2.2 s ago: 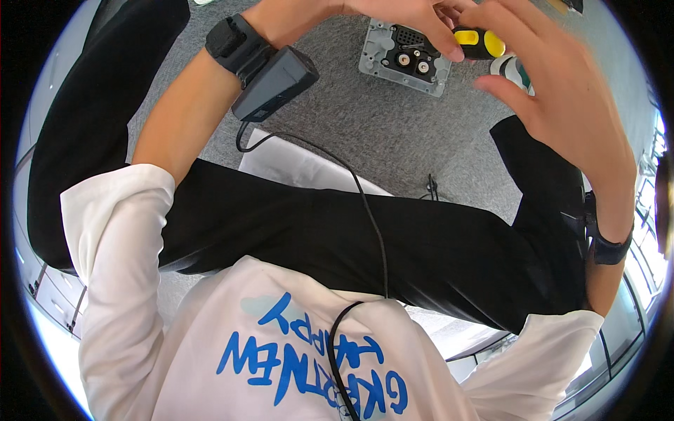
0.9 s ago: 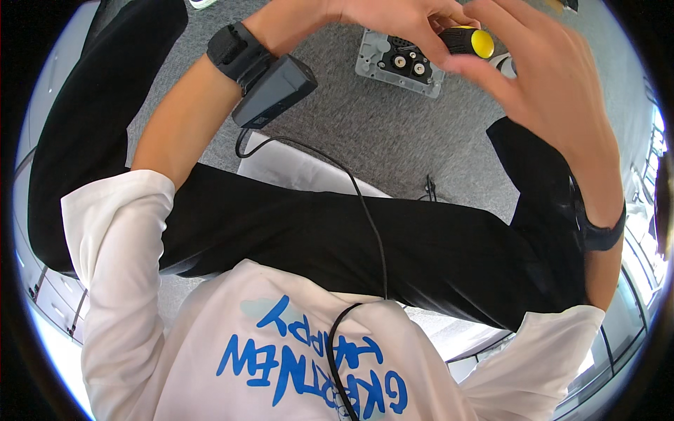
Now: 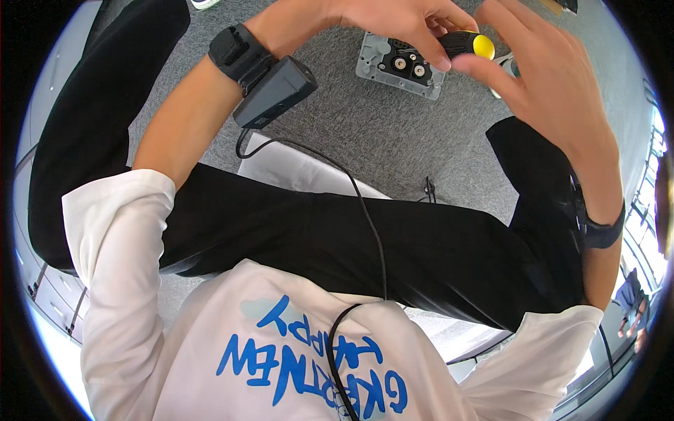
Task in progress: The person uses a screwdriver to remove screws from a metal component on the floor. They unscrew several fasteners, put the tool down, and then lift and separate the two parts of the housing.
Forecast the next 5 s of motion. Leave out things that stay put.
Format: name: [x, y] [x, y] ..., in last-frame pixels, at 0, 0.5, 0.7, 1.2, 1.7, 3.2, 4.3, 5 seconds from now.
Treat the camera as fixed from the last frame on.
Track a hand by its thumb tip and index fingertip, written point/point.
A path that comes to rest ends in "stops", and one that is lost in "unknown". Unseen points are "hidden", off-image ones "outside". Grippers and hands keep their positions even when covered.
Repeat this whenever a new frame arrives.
black and yellow screwdriver: [458, 45] [461, 49] [459, 50] [467, 47] [454, 40] [438, 48] [443, 51] [435, 57]
left hand: [444, 70]/[469, 60] [447, 72]/[468, 63] [446, 71]/[465, 63] [454, 79]/[471, 70] [439, 72]/[457, 63] [368, 56]/[363, 50] [373, 55]/[368, 54] [375, 53]/[369, 67]
right hand: [482, 78]/[497, 50] [489, 82]/[497, 51] [480, 79]/[494, 49] [491, 75]/[497, 36] [475, 70]/[478, 35] [445, 66]/[444, 36] [452, 63]/[468, 47] [463, 71]/[448, 50]

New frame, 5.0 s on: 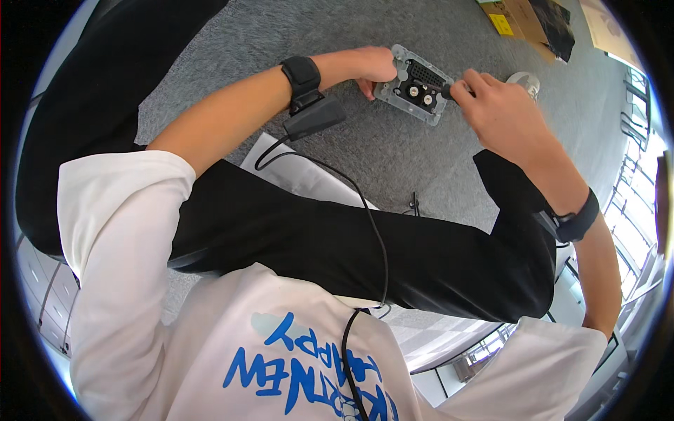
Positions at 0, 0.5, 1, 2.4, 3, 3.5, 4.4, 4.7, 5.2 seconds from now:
black and yellow screwdriver: [450, 92] [450, 87] [450, 83] [448, 90] [447, 88] [449, 89] [513, 102] [512, 116] [501, 114]
left hand: [386, 74]/[377, 85] [389, 74]/[381, 82] [388, 77]/[380, 77] [390, 78]/[382, 85] [387, 77]/[381, 79] [387, 75]/[382, 73] [431, 83]/[428, 71] [426, 89]/[431, 72] [424, 90]/[430, 73]
right hand: [470, 107]/[463, 88] [476, 105]/[467, 89] [466, 90]/[455, 71] [469, 107]/[468, 107] [459, 96]/[466, 90] [456, 99]/[465, 89] [518, 113]/[526, 103] [520, 121]/[530, 111] [504, 123]/[517, 110]

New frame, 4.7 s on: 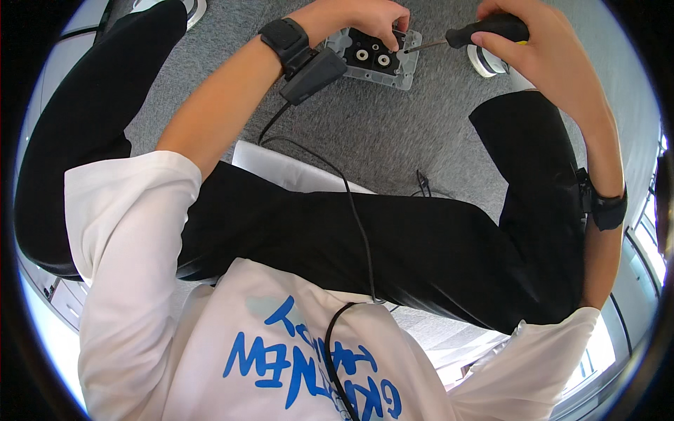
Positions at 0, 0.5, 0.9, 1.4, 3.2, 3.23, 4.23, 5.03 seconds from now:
black and yellow screwdriver: [471, 35] [449, 37] [447, 35] [443, 33] [441, 21] [435, 20] [440, 33] [437, 34]
left hand: [391, 50]/[396, 30] [386, 50]/[393, 31] [385, 48]/[393, 29] [384, 46]/[394, 31] [431, 55]/[441, 40] [428, 54]/[438, 40] [443, 55]/[458, 47] [432, 59]/[457, 48]
right hand: [484, 38]/[495, 20] [457, 46]/[470, 23] [455, 43]/[466, 20] [451, 39]/[463, 17] [445, 28]/[461, 9] [427, 25]/[446, 6] [456, 20]/outside [453, 17]/outside

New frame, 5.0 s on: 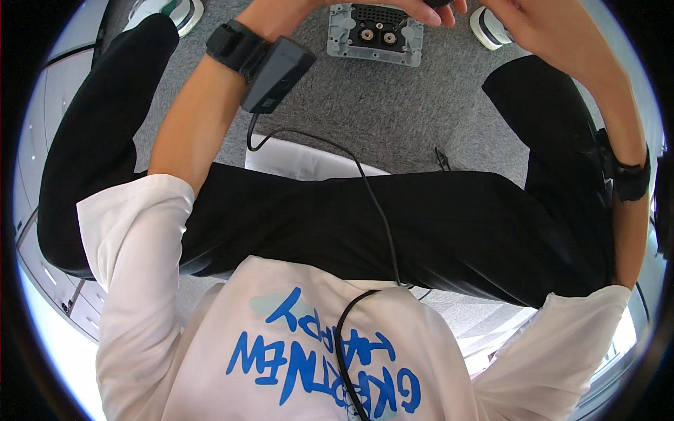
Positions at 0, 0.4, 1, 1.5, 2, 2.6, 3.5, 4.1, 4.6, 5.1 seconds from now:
black and yellow screwdriver: [436, 2] [447, 10] outside [427, 0] outside [447, 1] [448, 5] [441, 4] outside [440, 7]
left hand: [435, 29]/[458, 16] [434, 26]/[453, 13] [429, 27]/[452, 11] [436, 31]/[452, 22] [438, 32]/[455, 22] [445, 34]/[463, 18] [447, 33]/[462, 12] [437, 32]/[454, 4] [436, 31]/outside [437, 34]/outside
right hand: outside [460, 5]/outside outside outside [464, 8]/outside [477, 12]/outside [469, 11]/outside [473, 19]/outside [462, 9]/outside [448, 10]/outside

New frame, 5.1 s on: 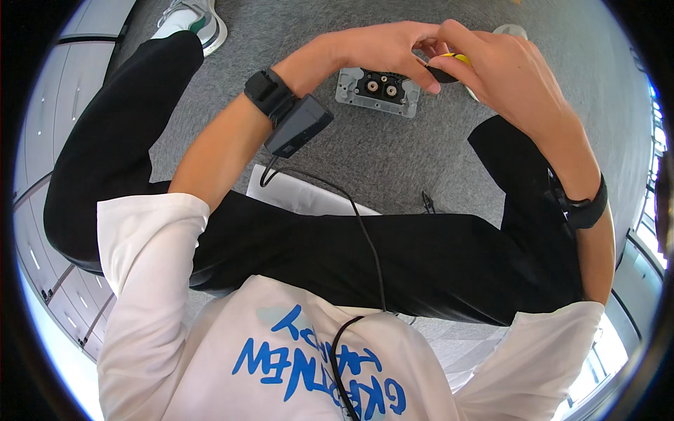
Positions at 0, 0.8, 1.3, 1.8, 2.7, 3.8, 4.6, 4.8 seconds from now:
black and yellow screwdriver: [442, 69] [445, 67] [445, 67] [443, 68] [451, 61] [434, 65] [434, 67] [429, 65]
left hand: [437, 93]/[455, 58] [430, 83]/[451, 56] [430, 84]/[451, 56] [430, 85]/[449, 50] [436, 77]/[451, 52] [421, 82]/[442, 65] [415, 68]/[443, 56] [419, 72]/[446, 58]
right hand: [449, 74]/[451, 46] [453, 81]/[461, 56] [444, 78]/[455, 51] [454, 85]/[452, 54] [455, 67]/[458, 41] [452, 78]/[450, 49] [443, 78]/[452, 53] [439, 71]/[470, 69]

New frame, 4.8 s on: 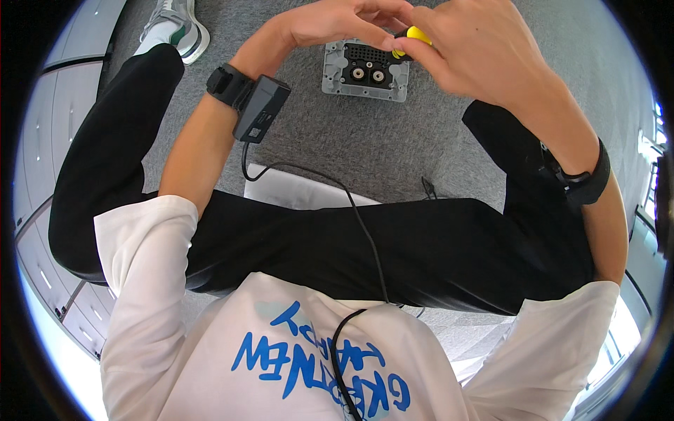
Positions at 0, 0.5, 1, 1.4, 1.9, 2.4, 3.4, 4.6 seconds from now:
black and yellow screwdriver: [406, 43] [412, 48] [408, 29] [404, 46] [410, 53] [414, 54] [415, 59] [421, 60]
left hand: [398, 51]/[426, 35] [403, 64]/[440, 33] [415, 64]/[429, 44] [377, 59]/[400, 34] [341, 72]/[337, 37] [341, 85]/[340, 71] [354, 92]/[337, 55] [357, 92]/[337, 57]
right hand: [416, 47]/[450, 41] [411, 69]/[421, 39] [414, 43]/[428, 26] [417, 59]/[416, 35] [422, 60]/[415, 37] [433, 60]/[417, 34] [420, 60]/[439, 60] [447, 64]/[430, 50]

